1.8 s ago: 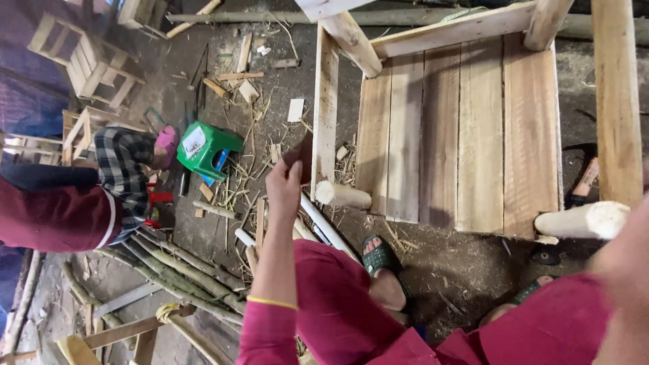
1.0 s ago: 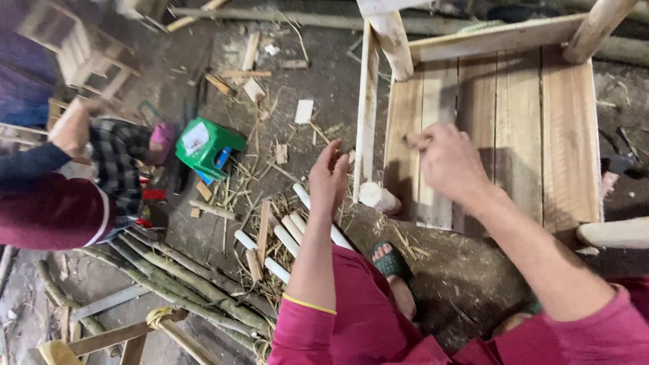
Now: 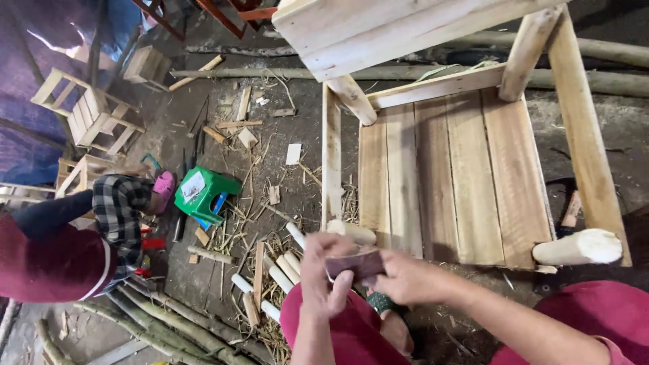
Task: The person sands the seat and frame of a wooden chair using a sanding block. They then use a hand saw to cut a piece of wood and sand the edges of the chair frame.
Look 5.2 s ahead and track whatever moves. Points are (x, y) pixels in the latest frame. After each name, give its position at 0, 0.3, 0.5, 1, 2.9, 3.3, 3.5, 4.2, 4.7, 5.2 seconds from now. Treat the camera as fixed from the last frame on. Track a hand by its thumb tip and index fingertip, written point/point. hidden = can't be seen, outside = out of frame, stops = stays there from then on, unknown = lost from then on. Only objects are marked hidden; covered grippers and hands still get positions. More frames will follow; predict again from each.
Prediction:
brown sandpaper sanding pad: (355, 266) (271, 230) (342, 208) (352, 135) (340, 262) (401, 247) (369, 258) (307, 140) (314, 101) (285, 255)
left hand: (345, 280)/(350, 244) (271, 232)/(268, 222) (333, 207)/(341, 202) (374, 147)/(368, 128) (325, 258)/(334, 247) (349, 251)/(375, 227) (366, 287)/(383, 264) (307, 148)/(322, 162) (323, 115)/(335, 122) (284, 282)/(274, 271)
right hand: (364, 283)/(354, 285) (505, 238)/(486, 196) (578, 180)/(573, 145) (570, 185)/(569, 139) (560, 182)/(551, 144) (565, 181)/(555, 142) (566, 183)/(554, 142) (557, 181)/(546, 149) (560, 186)/(546, 152) (548, 188)/(540, 155)

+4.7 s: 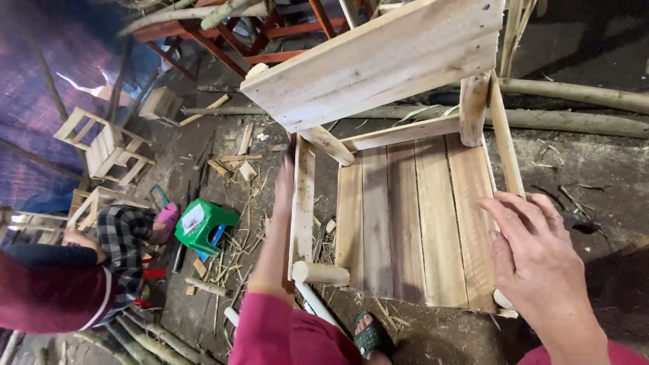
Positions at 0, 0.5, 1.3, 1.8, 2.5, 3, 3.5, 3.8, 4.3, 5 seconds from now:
brown sandpaper sanding pad: (291, 150) (259, 296) outside (534, 39) (387, 88) (443, 21) (471, 70) (468, 65) (271, 114) (329, 246)
left hand: (298, 163)/(313, 167) (257, 324)/(246, 313) (474, 29)/outside (521, 71)/(576, 49) (402, 112)/(411, 100) (432, 70)/(476, 47) (477, 95)/(513, 81) (479, 91)/(495, 76) (295, 120)/(286, 103) (312, 218)/(299, 216)
right hand: (500, 236)/(485, 204) (489, 238)/(479, 207) (489, 245)/(479, 206) (511, 257)/(481, 209) (490, 233)/(470, 204) (488, 235)/(470, 201) (487, 233)/(471, 202) (490, 232)/(472, 200) (490, 231)/(473, 195) (543, 214)/(517, 214)

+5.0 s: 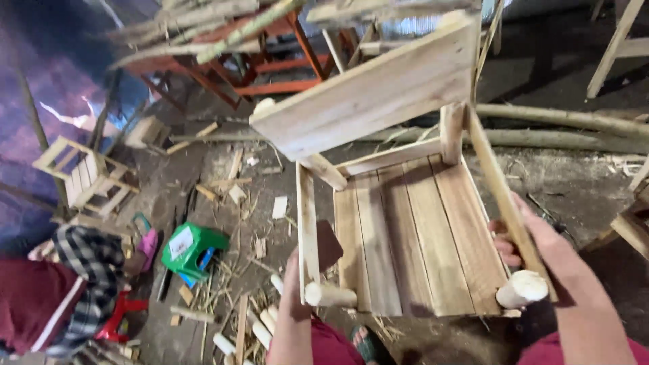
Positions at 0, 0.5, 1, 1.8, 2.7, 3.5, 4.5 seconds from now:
brown sandpaper sanding pad: (327, 245) (278, 146) (386, 110) (401, 213) (422, 163) (462, 235) (466, 246)
left hand: (311, 218)/(297, 219) (261, 135)/(267, 129) (367, 149)/(411, 127) (398, 220)/(396, 207) (425, 167)/(435, 156) (479, 254)/(496, 235) (461, 256)/(494, 239)
right hand: (511, 203)/(490, 206) (504, 211)/(503, 172) (503, 215)/(500, 179) (506, 215)/(504, 179) (497, 221)/(498, 180) (501, 217)/(499, 176) (506, 212)/(502, 177)

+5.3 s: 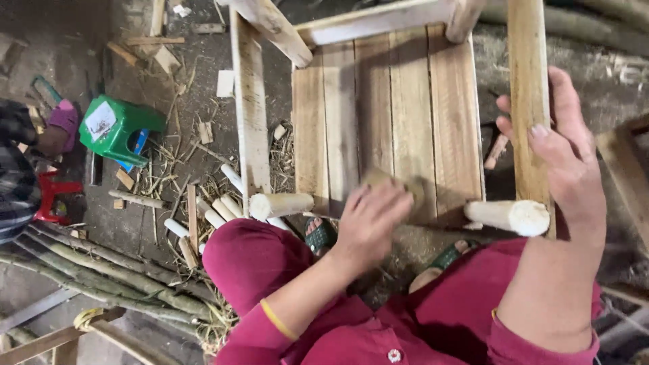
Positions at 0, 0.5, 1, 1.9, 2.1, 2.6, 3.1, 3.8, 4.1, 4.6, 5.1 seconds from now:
brown sandpaper sanding pad: (391, 192) (388, 199) (389, 197) (384, 187) (386, 146) (391, 74) (376, 45) (386, 92) (385, 50) (384, 108) (393, 144)
left hand: (386, 214)/(409, 200) (375, 192)/(380, 182) (390, 212)/(407, 197) (384, 208)/(398, 179) (392, 181)/(396, 144) (388, 85)/(393, 77) (367, 67)/(385, 54) (369, 119)/(403, 86) (389, 69)/(400, 41) (377, 131)/(407, 95) (381, 161)/(418, 131)
right hand: (533, 123)/(538, 66) (531, 127)/(534, 69) (539, 128)/(544, 68) (540, 124)/(544, 65) (538, 123)/(543, 64) (543, 131)/(544, 73) (545, 130)/(542, 75) (541, 127)/(538, 72) (539, 130)/(540, 74) (546, 124)/(544, 71) (544, 127)/(545, 72)

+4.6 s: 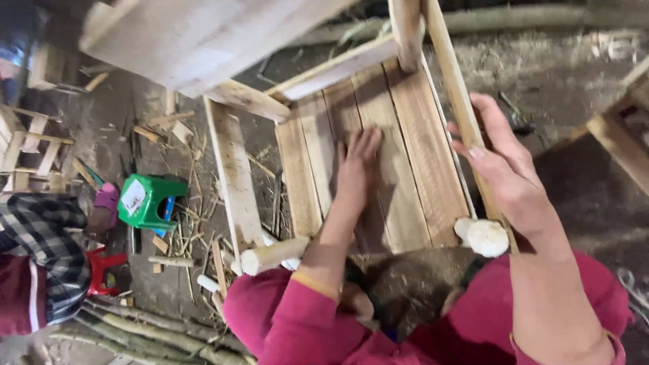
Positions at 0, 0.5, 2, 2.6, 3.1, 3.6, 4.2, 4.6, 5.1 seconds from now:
brown sandpaper sanding pad: (361, 142) (372, 175) (381, 255) (355, 226) (363, 122) (365, 149) (366, 238) (345, 93) (371, 82)
left hand: (361, 163)/(378, 127) (366, 192)/(393, 158) (381, 273)/(402, 244) (359, 242)/(365, 227) (368, 152)/(385, 124) (378, 153)/(390, 138) (362, 284)/(381, 258) (360, 106)/(361, 82) (363, 101)/(388, 81)
right hand: (473, 144)/(465, 96) (473, 147)/(466, 97) (473, 150)/(460, 106) (470, 148)/(461, 100) (467, 143)/(459, 96) (469, 150)/(460, 103) (468, 152)/(459, 104) (466, 156)/(464, 105) (473, 147)/(464, 102)

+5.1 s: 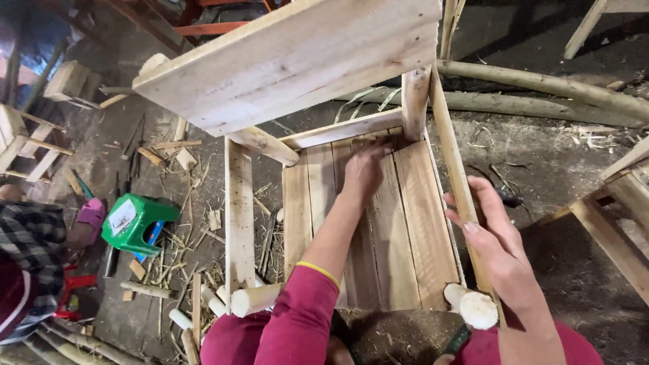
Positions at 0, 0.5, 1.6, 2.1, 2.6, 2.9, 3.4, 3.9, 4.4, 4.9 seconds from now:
brown sandpaper sanding pad: (375, 145) (385, 199) (313, 182) (370, 242) (362, 227) (350, 175) (354, 169) (348, 161) (376, 245) (379, 229)
left hand: (366, 160)/(391, 146) (395, 223)/(409, 197) (321, 198)/(326, 179) (377, 241)/(388, 233) (362, 240)/(369, 220) (349, 204)/(359, 186) (353, 194)/(360, 172) (349, 179)/(351, 153) (389, 272)/(397, 237) (390, 261)/(398, 240)

